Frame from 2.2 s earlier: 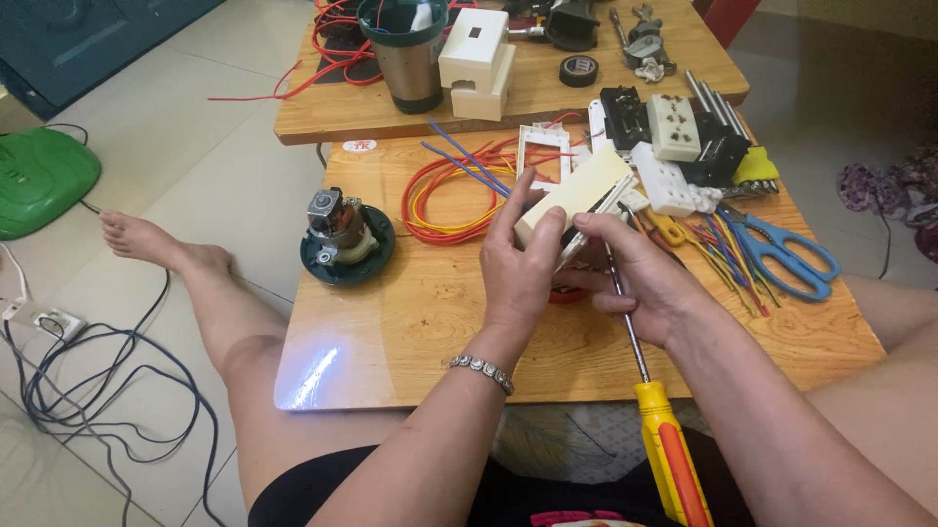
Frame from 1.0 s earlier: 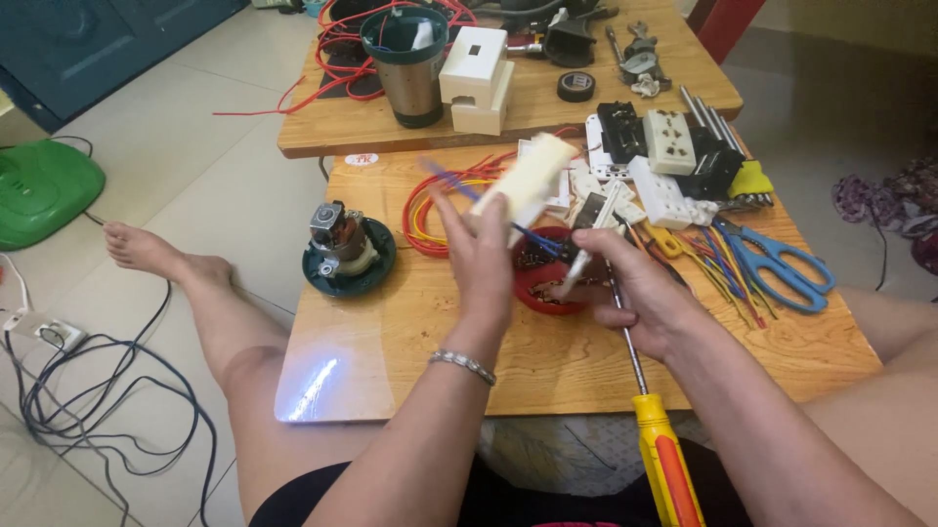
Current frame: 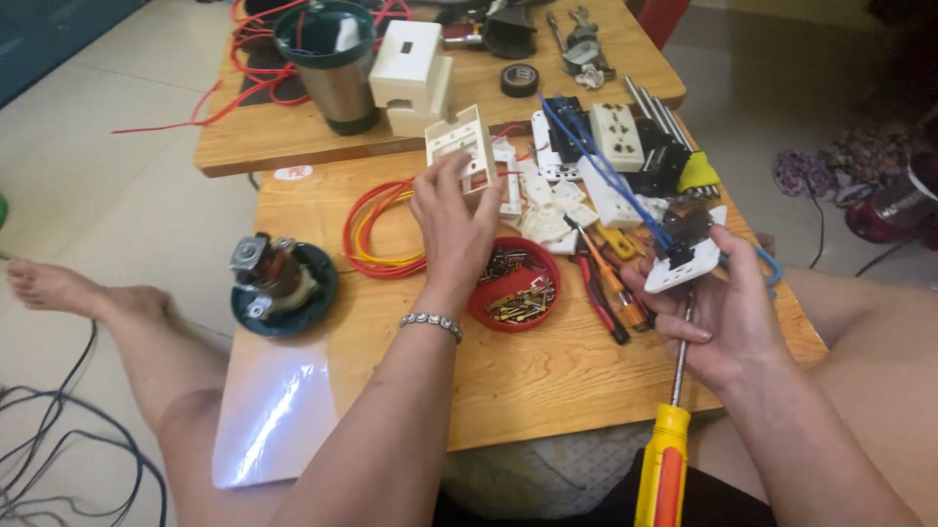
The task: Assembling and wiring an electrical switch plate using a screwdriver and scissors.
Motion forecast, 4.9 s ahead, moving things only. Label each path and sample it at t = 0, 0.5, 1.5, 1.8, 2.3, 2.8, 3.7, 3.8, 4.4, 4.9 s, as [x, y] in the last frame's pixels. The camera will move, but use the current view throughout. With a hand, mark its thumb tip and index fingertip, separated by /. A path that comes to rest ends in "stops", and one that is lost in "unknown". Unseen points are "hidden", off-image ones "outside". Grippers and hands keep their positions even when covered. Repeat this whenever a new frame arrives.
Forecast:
cream plastic back box: [460, 148] [502, 156] [536, 174] stops
white switch plate: [686, 252] [670, 243] [512, 219] [508, 215] [540, 246] [492, 250] [532, 261] [535, 261] [509, 240] [498, 243]
large yellow-handled screwdriver: [667, 439] [663, 449] [628, 460] [638, 444] [662, 372] [614, 321] [591, 281] stops
blue wire piece: [598, 168] [573, 174] [435, 209] [445, 200] [464, 186] [415, 214] [491, 166] [509, 160] [504, 172] [486, 147]
blue wire piece: [613, 168] [583, 169] [482, 186] [453, 191] [470, 179] [427, 209] [505, 160] [525, 154] [520, 138] [493, 127]
left hand: [501, 181]/[469, 156] [498, 207]/[493, 146] [476, 212]/[500, 208] [458, 207]/[496, 209] [503, 237]/[524, 246] [454, 222]/[475, 235] [514, 265]/[505, 225] [520, 259]/[505, 213] [438, 228]/[489, 215] [462, 227]/[499, 224]
right hand: [720, 229]/[662, 245] [703, 222]/[648, 234] [589, 401]/[573, 366] [598, 367]/[586, 335] [643, 306]/[633, 312] [593, 257]/[604, 243] [600, 216]/[591, 221] [573, 218]/[568, 221] [506, 281]/[543, 228] [499, 269]/[531, 237]

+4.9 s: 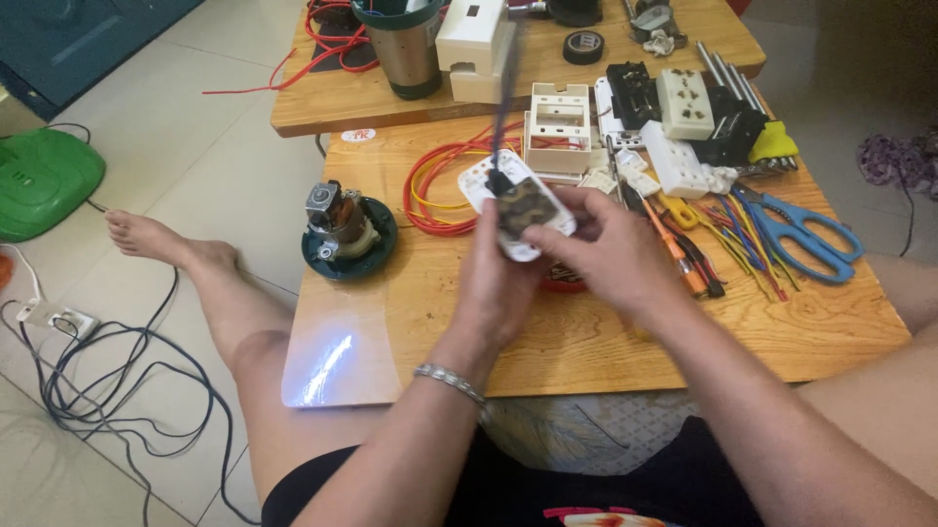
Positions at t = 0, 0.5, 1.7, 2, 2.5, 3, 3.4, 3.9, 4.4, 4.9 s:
white switch plate: [516, 205] [473, 216] [515, 216] [521, 216] [524, 215] stops
small orange screwdriver: [665, 237] [653, 217] [536, 254] [532, 251] [532, 247] [538, 252] stops
blue wire piece: [503, 102] [514, 143] [488, 113] [504, 120] [518, 111] [514, 109] [518, 109] [540, 114] stops
blue wire piece: [510, 81] [530, 134] [499, 106] [518, 112] [532, 104] [530, 101] [534, 102] [555, 111] stops
left hand: [478, 188]/[516, 187] [438, 206]/[483, 200] [532, 242]/[474, 192] [534, 242]/[502, 200] [536, 246]/[511, 199] [536, 243]/[513, 203] stops
right hand: [518, 231]/[551, 199] [662, 236]/[676, 234] [555, 279]/[546, 254] [554, 274]/[547, 251] [559, 265]/[550, 247] [560, 253]/[553, 244] [561, 251]/[553, 246] [558, 253]/[551, 243] [558, 260]/[548, 247] [565, 267]/[544, 246]

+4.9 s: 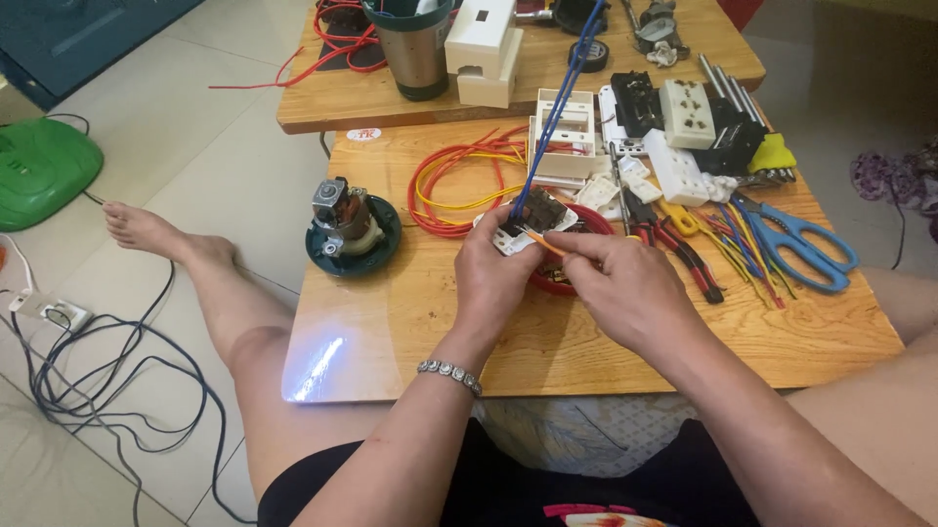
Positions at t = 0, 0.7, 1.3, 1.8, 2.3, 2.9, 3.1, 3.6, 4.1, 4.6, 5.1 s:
small orange screwdriver: [551, 246] [564, 254] [550, 250] [564, 254] [565, 255] [568, 256] [601, 197] [581, 167] [621, 132] [686, 154] [723, 255]
blue wire piece: [554, 114] [556, 114] [556, 114] [557, 114] [556, 115] [560, 116] [578, 130] [612, 127] [619, 133] [670, 168] [748, 216]
blue wire piece: [561, 114] [561, 113] [561, 113] [564, 114] [562, 114] [568, 112] [588, 127] [604, 115] [610, 135] [584, 126] [560, 119]
right hand: [571, 268]/[549, 248] [568, 271]/[557, 246] [567, 269]/[557, 256] [569, 273]/[555, 245] [567, 273]/[557, 247] [575, 281]/[564, 253] [565, 221]/[571, 211] [544, 202]/[548, 207] [567, 162]/[570, 162] [634, 145]/[613, 134] [775, 226]/[745, 203]

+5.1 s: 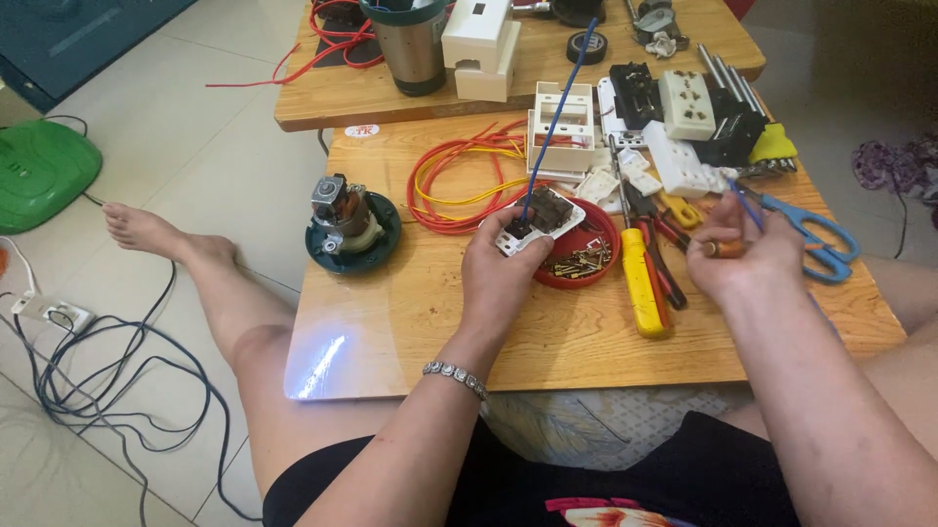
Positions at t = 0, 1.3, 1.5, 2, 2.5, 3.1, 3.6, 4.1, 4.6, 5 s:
small orange screwdriver: [724, 249] [555, 244] [556, 244] [554, 245] [554, 245] [555, 245] [550, 242] [553, 244] [552, 244] [568, 260]
blue wire piece: [749, 209] [772, 278] stops
blue wire piece: [558, 114] [530, 118] [532, 117] [534, 121] [538, 119] [534, 123] [529, 120] stops
right hand: [776, 219]/[746, 196] [580, 264]/[568, 253] [576, 264]/[566, 254] [571, 271]/[561, 250] [574, 266]/[560, 249] [573, 272]/[559, 250] [576, 258]/[557, 248] [572, 261]/[564, 253] [566, 260]/[558, 254] [576, 251]/[564, 262]

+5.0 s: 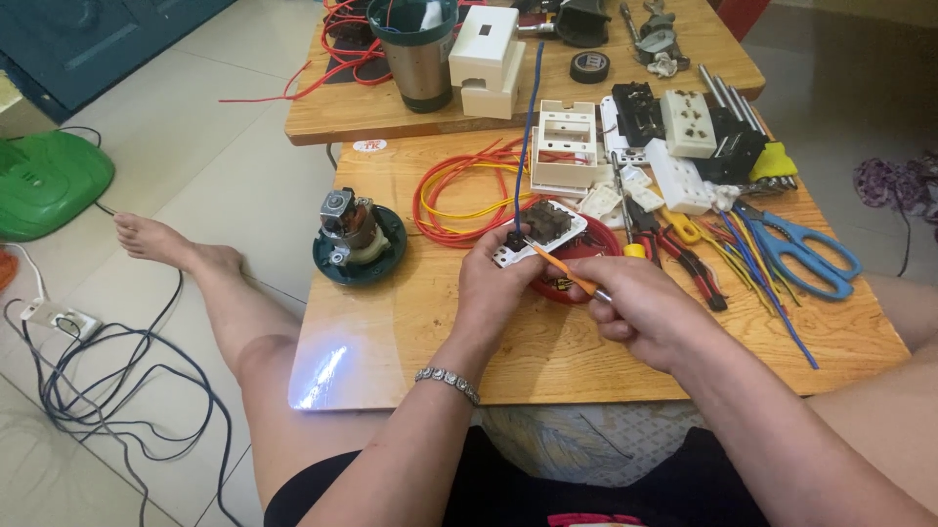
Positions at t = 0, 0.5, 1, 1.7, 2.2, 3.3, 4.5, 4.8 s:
small orange screwdriver: [569, 274] [560, 265] [568, 265] [558, 261] [559, 259] [555, 259] [552, 256] [564, 261]
right hand: [576, 266]/[565, 276] [564, 281]/[557, 263] [572, 281]/[555, 257] stops

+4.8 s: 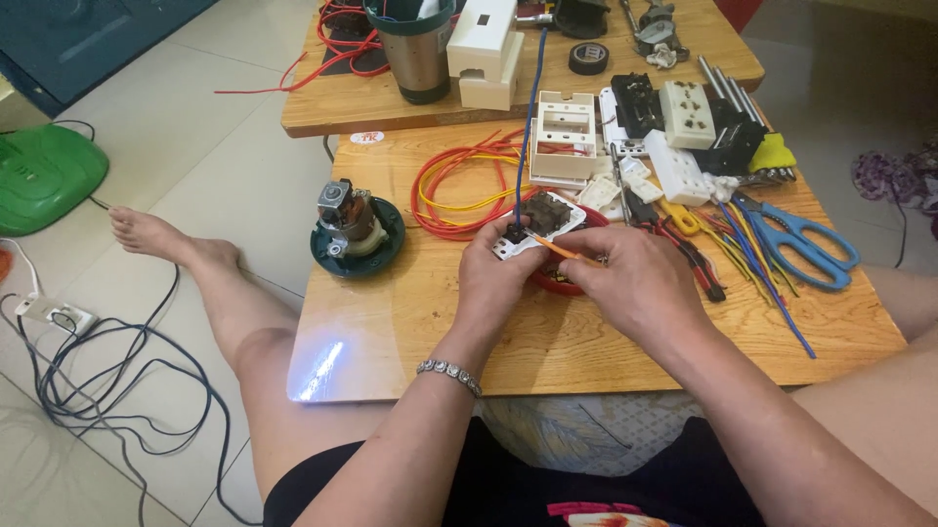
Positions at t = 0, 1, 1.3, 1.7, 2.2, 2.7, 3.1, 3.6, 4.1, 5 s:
white switch plate: [538, 222] [539, 223] [537, 224] [538, 224] [539, 228] [526, 237] [538, 228] stops
small orange screwdriver: [563, 252] [553, 245] [561, 248] [566, 252] [584, 230] [553, 184] [648, 160] [728, 266] [660, 274] [565, 253]
blue wire piece: [528, 126] [524, 124] [525, 126] [532, 127] [532, 129] [560, 128] [604, 160] [747, 215] [789, 280] [789, 280]
right hand: [570, 270]/[559, 248] [577, 266]/[554, 249] [575, 268]/[569, 248] [569, 272]/[566, 258] [583, 260]/[576, 245] [529, 204]/[532, 197] [603, 165]/[613, 153] [764, 226]/[756, 220] [619, 207]/[618, 226] [597, 275]/[591, 269]

